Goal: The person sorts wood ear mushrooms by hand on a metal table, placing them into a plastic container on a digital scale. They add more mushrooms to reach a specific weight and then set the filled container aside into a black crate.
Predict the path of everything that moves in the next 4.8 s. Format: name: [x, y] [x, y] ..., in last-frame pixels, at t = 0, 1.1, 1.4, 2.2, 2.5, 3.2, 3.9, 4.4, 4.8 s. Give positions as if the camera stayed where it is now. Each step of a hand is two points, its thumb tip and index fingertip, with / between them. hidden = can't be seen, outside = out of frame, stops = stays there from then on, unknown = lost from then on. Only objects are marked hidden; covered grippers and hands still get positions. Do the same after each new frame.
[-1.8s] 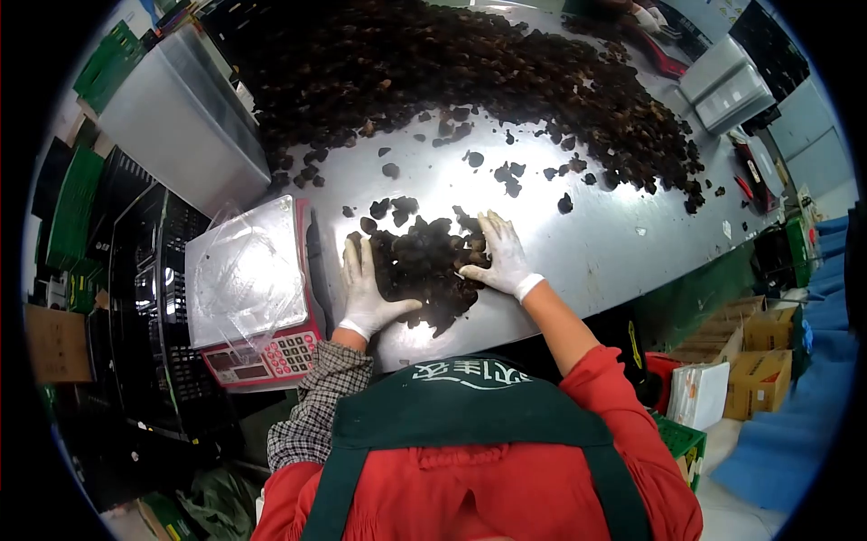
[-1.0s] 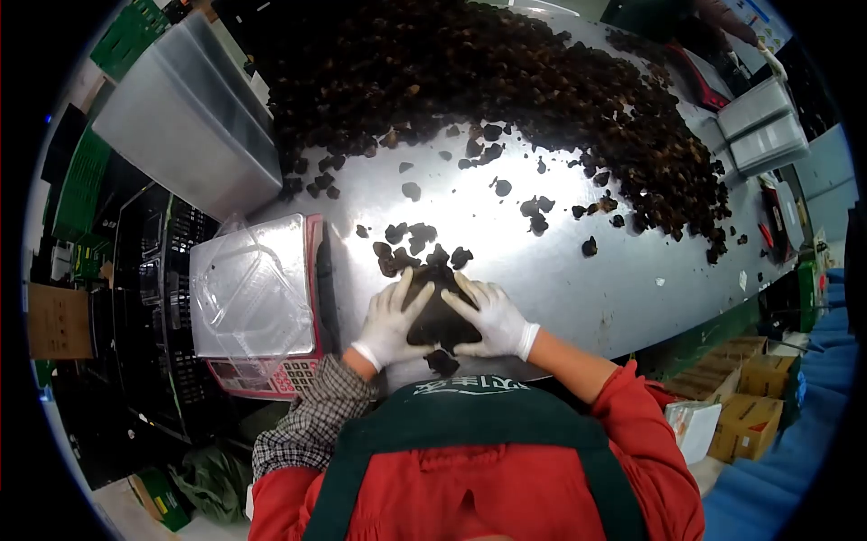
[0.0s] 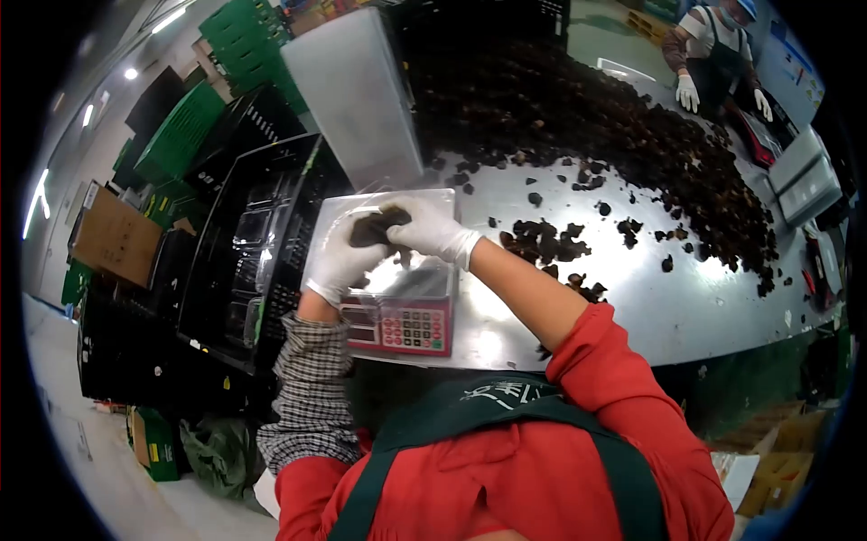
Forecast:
heap of wood ear mushrooms: [379, 227] [394, 256] stops
left hand: [394, 246]/[394, 219] [279, 273]/[271, 261] [374, 290]/[369, 272] [337, 293]/[349, 288] [326, 286]/[353, 285] [324, 284]/[332, 280] [409, 235]/[406, 235] [386, 220]/[391, 222] [383, 220]/[387, 222]
right hand: [394, 235]/[382, 214] [551, 345]/[556, 323] [546, 316]/[548, 309] [429, 158]/[433, 174] [440, 136]/[423, 155] [461, 222]/[461, 217] [431, 214]/[426, 209] [399, 226]/[398, 219] [426, 238]/[427, 240]

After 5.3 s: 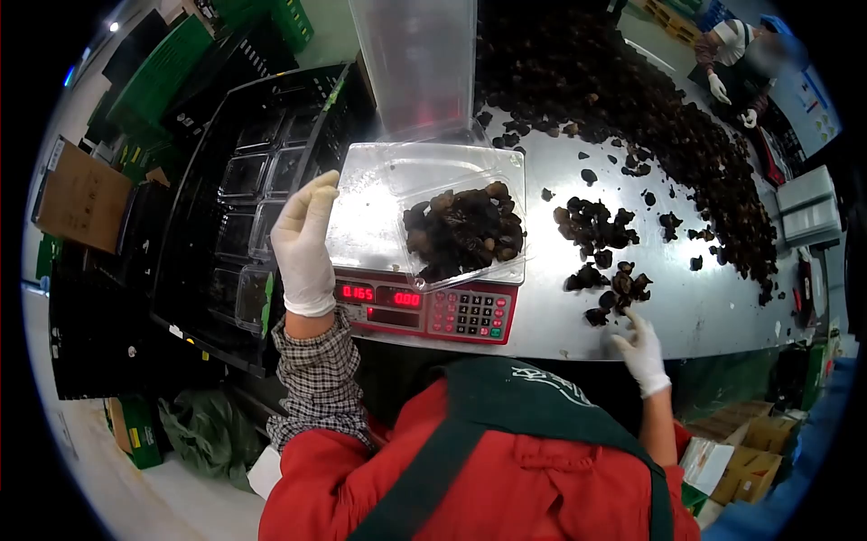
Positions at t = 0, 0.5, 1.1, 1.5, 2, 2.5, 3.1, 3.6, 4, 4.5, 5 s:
clear plastic clamshell container: [463, 230] [463, 230] [465, 218] [466, 227] [490, 227] [446, 186] [194, 214] [227, 228] hidden hidden hidden
clear plastic clamshell container: hidden hidden hidden hidden hidden hidden hidden hidden hidden outside [469, 202]
heap of wood ear mushrooms: [463, 233] [463, 233] [463, 233] [466, 224] [489, 230] [443, 186] [195, 215] hidden hidden hidden hidden
left hand: [321, 191]/[332, 182] [293, 265]/[302, 257] [429, 270]/[413, 258] [408, 263]/[420, 270] [436, 275]/[432, 269] [358, 253]/[343, 231] [183, 216]/[178, 212] [223, 202]/[210, 212] outside outside [493, 283]/[490, 248]
right hand: [620, 341]/[629, 320] [598, 269]/[604, 260] [504, 110]/[490, 129] [522, 242]/[519, 197] [549, 266]/[550, 258] [524, 241]/[526, 232] [592, 231]/[588, 216] [645, 326]/[640, 332] [631, 307]/[628, 317] [628, 309]/[622, 314] [656, 308]/[660, 299]

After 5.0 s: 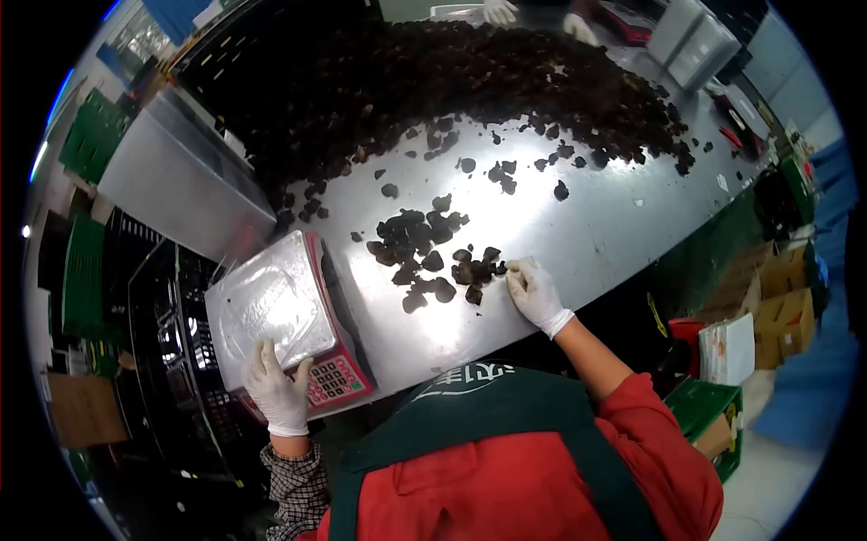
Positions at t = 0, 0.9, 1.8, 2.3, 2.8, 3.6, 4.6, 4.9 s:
small bunch of wood ear mushrooms: [475, 270] [471, 281] [398, 243] [288, 316] stops
small bunch of wood ear mushrooms: [425, 284] [440, 289] [324, 287] [264, 329] [263, 340] stops
handful of wood ear mushrooms: [400, 237] [400, 237] [400, 237] [400, 237] [400, 237] [400, 237] [375, 238] [357, 228]
handful of wood ear mushrooms: [438, 223] [438, 223] [438, 223] [438, 223] [438, 223] [413, 225] [428, 184] [437, 182]
left hand: [304, 360]/[274, 344] [453, 305]/[444, 266] [290, 284]/[304, 262] [255, 328]/[243, 316] [392, 333]/[385, 319] [385, 303]/[381, 293] [379, 238]/[372, 230] [341, 225]/[352, 211]
right hand: [509, 279]/[508, 267] [474, 299]/[460, 273] [386, 216]/[368, 219] [277, 286]/[274, 272] [404, 356]/[398, 347] [420, 230]/[402, 201] [427, 179]/[420, 174] [435, 164]/[413, 168]

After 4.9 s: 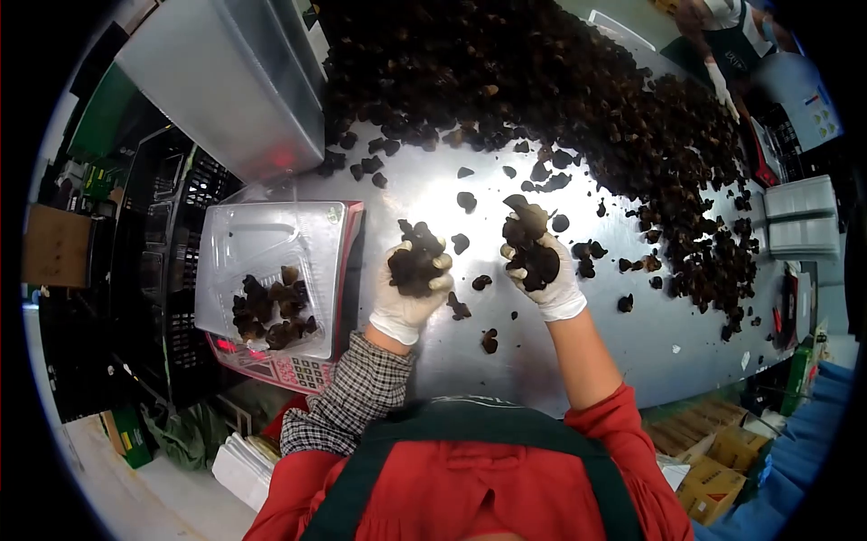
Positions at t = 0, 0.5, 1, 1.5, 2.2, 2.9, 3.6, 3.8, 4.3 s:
handful of wood ear mushrooms: [417, 260] [321, 334] [217, 320] [224, 313] [227, 319] hidden hidden hidden hidden
handful of wood ear mushrooms: [530, 243] [472, 281] [255, 305] [282, 288] [270, 290] [250, 326] hidden hidden hidden
left hand: [399, 243]/[420, 233] [290, 320]/[314, 291] [210, 308]/[208, 296] [233, 314]/[224, 296] [224, 300]/[228, 299] [185, 311]/[188, 302] [316, 419]/[320, 409] [331, 412]/[337, 409] [337, 397]/[318, 396]
right hand: [542, 231]/[514, 214] [484, 272]/[446, 244] [247, 291]/[236, 280] [278, 262]/[257, 266] [270, 275]/[261, 272] [270, 306]/[250, 289] [359, 403]/[358, 386] [358, 400]/[362, 390] [457, 353]/[458, 343]

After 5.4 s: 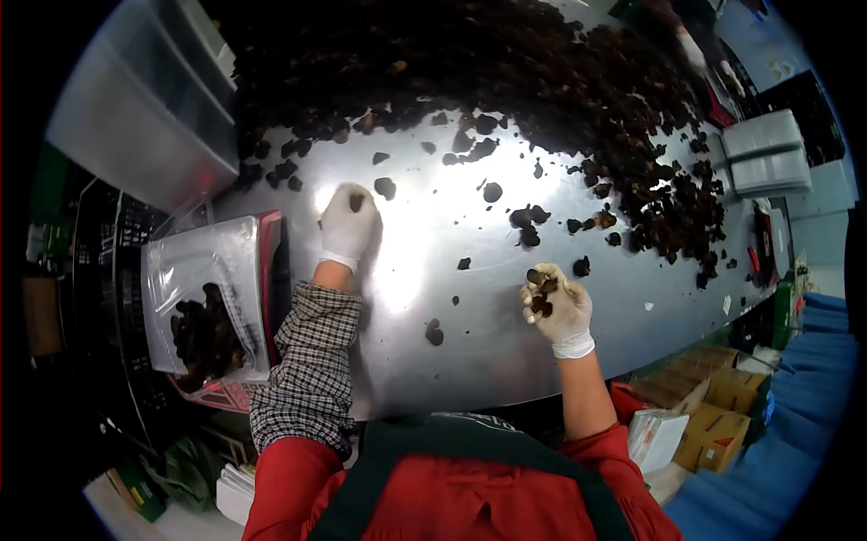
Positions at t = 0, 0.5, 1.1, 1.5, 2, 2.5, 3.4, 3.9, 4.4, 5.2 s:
clear plastic clamshell container: [203, 325] [203, 325] [203, 325] [203, 325] [203, 325] [196, 343] [196, 336] [208, 315] [190, 335] [204, 329]
few wood ear mushroom pieces: [542, 292] [519, 216] [561, 209] [589, 273] [364, 315] hidden hidden hidden hidden hidden
few wood ear mushroom pieces: [356, 203] [455, 181] [516, 217] [554, 223] [230, 377] hidden hidden hidden hidden hidden
left hand: [373, 200]/[371, 198] [461, 182]/[466, 163] [522, 220]/[524, 215] [554, 225]/[553, 219] [224, 374]/[222, 362] [129, 356]/[128, 338] [202, 405]/[179, 388] [202, 399]/[178, 379] [171, 383]/[172, 370] [178, 373]/[182, 365]
right hand: [566, 272]/[543, 271] [526, 215]/[527, 203] [556, 212]/[555, 204] [590, 274]/[594, 264] [359, 326]/[353, 307] [192, 338]/[180, 315] [221, 382]/[218, 375] [202, 177]/[207, 192] [207, 379]/[184, 370] [246, 354]/[251, 350]

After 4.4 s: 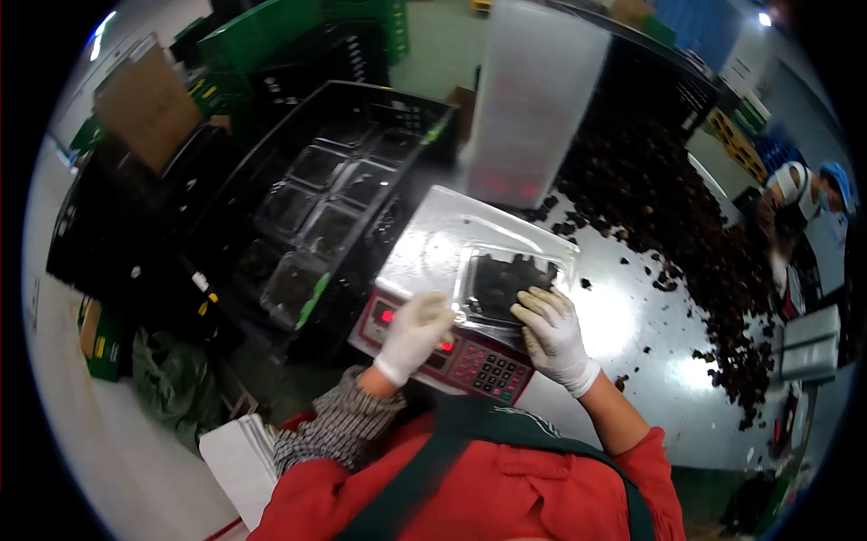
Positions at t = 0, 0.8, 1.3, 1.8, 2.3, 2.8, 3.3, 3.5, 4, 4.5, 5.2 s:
clear plastic clamshell container: [509, 288] [514, 293] [518, 292] [516, 290] [361, 209] hidden hidden hidden hidden hidden hidden
clear plastic clamshell container: hidden hidden hidden hidden hidden hidden hidden hidden [552, 7] [543, 2] [525, 282]
left hand: [448, 312]/[446, 302] [462, 308]/[463, 304] [391, 250]/[394, 244] [471, 307]/[460, 290] [324, 227]/[315, 197] [247, 184]/[215, 169] [574, 46]/[558, 12] [557, 15]/[549, 5] [535, 3]/[530, 2] [527, 3]/outside [498, 356]/[509, 333]
right hand: [528, 329]/[519, 309] [559, 330]/[560, 329] [591, 332]/[582, 324] [564, 328]/[556, 332] [472, 341]/[464, 298] [600, 388]/[595, 386] [568, 416]/[570, 417] [571, 417]/[570, 422] [572, 419]/[573, 425] [566, 420]/[568, 425] [660, 385]/[665, 376]

